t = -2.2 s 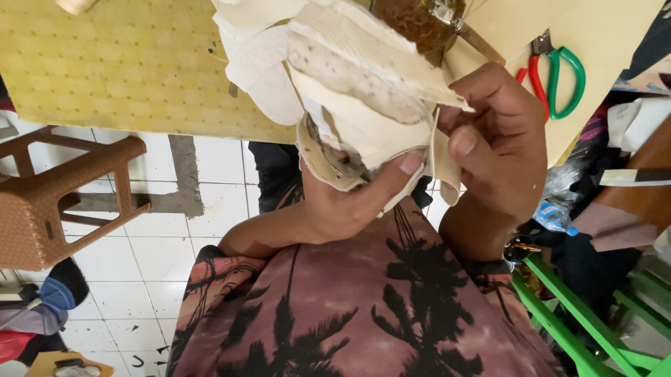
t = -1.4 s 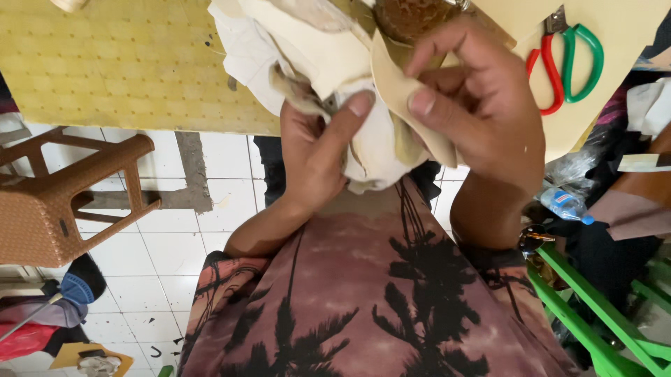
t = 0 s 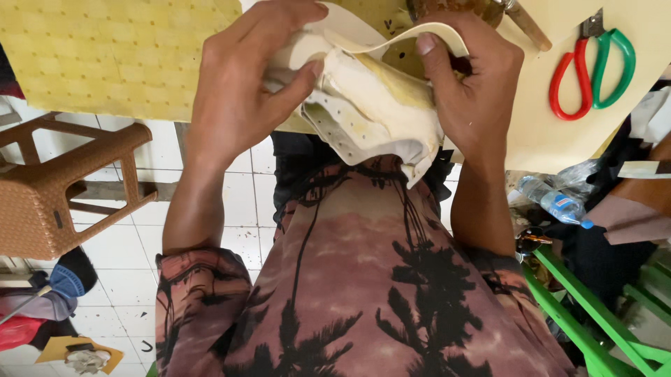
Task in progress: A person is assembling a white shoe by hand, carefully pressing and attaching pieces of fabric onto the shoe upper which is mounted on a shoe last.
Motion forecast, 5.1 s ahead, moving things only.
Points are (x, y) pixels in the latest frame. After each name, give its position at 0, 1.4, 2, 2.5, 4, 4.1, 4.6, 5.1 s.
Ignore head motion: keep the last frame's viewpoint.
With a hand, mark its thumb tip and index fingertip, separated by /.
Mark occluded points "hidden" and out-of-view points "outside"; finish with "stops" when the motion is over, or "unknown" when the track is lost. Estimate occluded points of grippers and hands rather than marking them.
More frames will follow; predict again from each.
white shoe upper on a last: (356, 99) (342, 113) (340, 119) (338, 119) (352, 119) (352, 121) (349, 118) (350, 109)
cream fabric side panel: (393, 37) (353, 30) (367, 26) (366, 27) (371, 40) (372, 46) (345, 58) (326, 53)
left hand: (319, 60)/(321, 25) (312, 90)/(319, 69) (313, 95)/(319, 44) (324, 91)/(325, 68) (339, 91)/(350, 72) (338, 95)/(341, 74) (345, 93)/(325, 65) (347, 81)/(319, 38)
right hand: (427, 39)/(416, 38) (363, 106)/(363, 71) (363, 99)/(334, 41) (379, 88)/(343, 54) (393, 81)/(378, 70) (398, 83)/(384, 75) (376, 69)/(378, 70) (383, 76)/(347, 56)

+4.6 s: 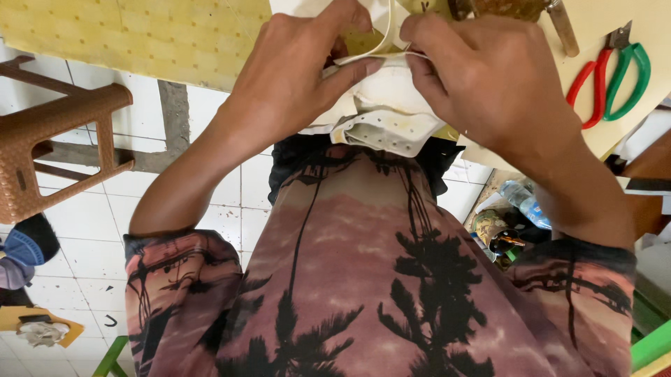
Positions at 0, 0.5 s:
cream fabric side panel: (386, 34) (366, 26)
left hand: (379, 72)/(364, 38) (382, 60)/(363, 7)
right hand: (415, 51)/(418, 51) (420, 59)/(385, 33)

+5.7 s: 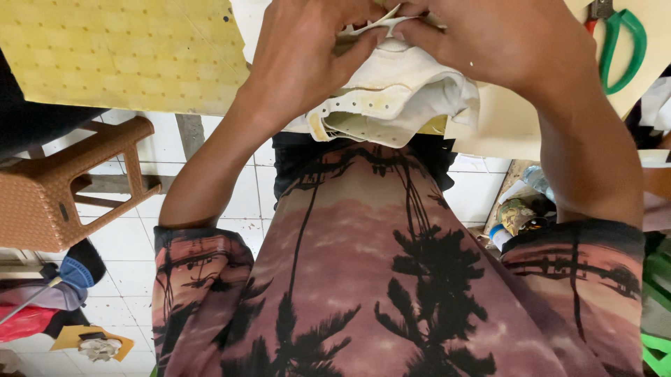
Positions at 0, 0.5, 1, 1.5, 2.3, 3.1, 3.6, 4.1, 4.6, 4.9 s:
white shoe upper on a last: (386, 82) (393, 80) (393, 81) (397, 77) (405, 96) (403, 110) (401, 112) (404, 114) (408, 117) (413, 120)
cream fabric side panel: (372, 22) (389, 19) (398, 17) (399, 13) (401, 39) (398, 63) (386, 58) (384, 62) (388, 66) (395, 71)
left hand: (380, 35)/(379, 24) (390, 34)/(387, 25) (391, 31)/(393, 25) (397, 32)/(391, 28) (403, 51)/(396, 49) (391, 78)/(385, 81) (385, 78)/(379, 68) (382, 83)/(384, 69) (388, 92)/(389, 69) (395, 93)/(398, 75)
right hand: (406, 34)/(406, 21) (425, 27)/(425, 14) (427, 26)/(426, 14) (442, 34)/(435, 16) (433, 38)/outside (424, 45)/(419, 22) (420, 30)/(420, 3) (422, 30)/outside (423, 37)/outside (423, 41)/outside

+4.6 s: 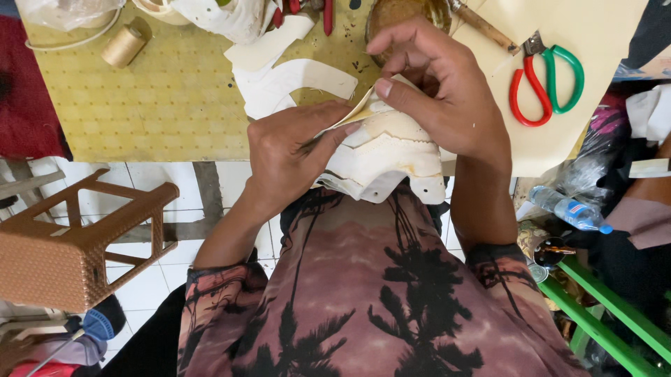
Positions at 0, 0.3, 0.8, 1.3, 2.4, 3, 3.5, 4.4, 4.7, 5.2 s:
white shoe upper on a last: (372, 149) (375, 151) (379, 155) (381, 157) (385, 165) (377, 191) (361, 175) (370, 159) (376, 134) (358, 101)
cream fabric side panel: (351, 112) (355, 115) (356, 119) (355, 123) (362, 141) (349, 179) (349, 181) (370, 165) (380, 149) (357, 133)
left hand: (355, 131)/(352, 114) (357, 131)/(357, 118) (363, 131)/(360, 122) (366, 127)/(360, 123) (349, 152)/(357, 142) (377, 193)/(378, 190) (400, 203)/(397, 207) (385, 214)/(401, 220) (365, 196)/(370, 176) (378, 163)/(373, 166)
right hand: (374, 89)/(373, 59) (374, 92)/(374, 60) (373, 95)/(373, 60) (371, 100)/(370, 64) (375, 108)/(375, 69) (395, 143)/(422, 101) (424, 152)/(485, 118) (433, 140)/(449, 131) (477, 136)/(523, 124) (412, 161)/(417, 172)

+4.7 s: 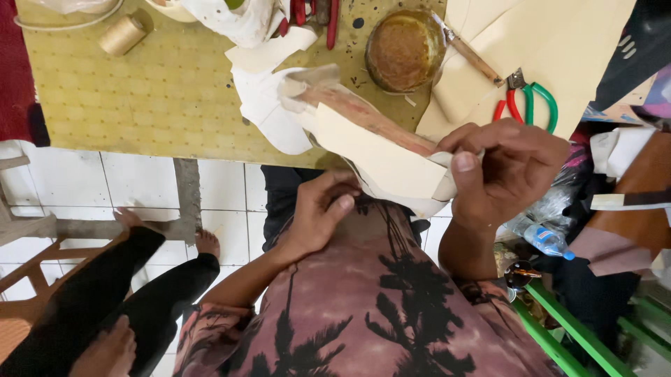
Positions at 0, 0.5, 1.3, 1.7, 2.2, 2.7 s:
white shoe upper on a last: (372, 145) (355, 113) stops
cream fabric side panel: (375, 159) (350, 142) stops
left hand: (354, 204)/(360, 185) (369, 173)/(363, 176) (381, 169)/(376, 166) (378, 173)/(376, 166) (379, 177)/(377, 161) (388, 180)/(382, 159)
right hand: (466, 155)/(509, 147) (402, 174)/(406, 184) (397, 168)/(398, 164) (402, 160)/(402, 163) (401, 171)/(394, 168) (399, 167)/(396, 166)

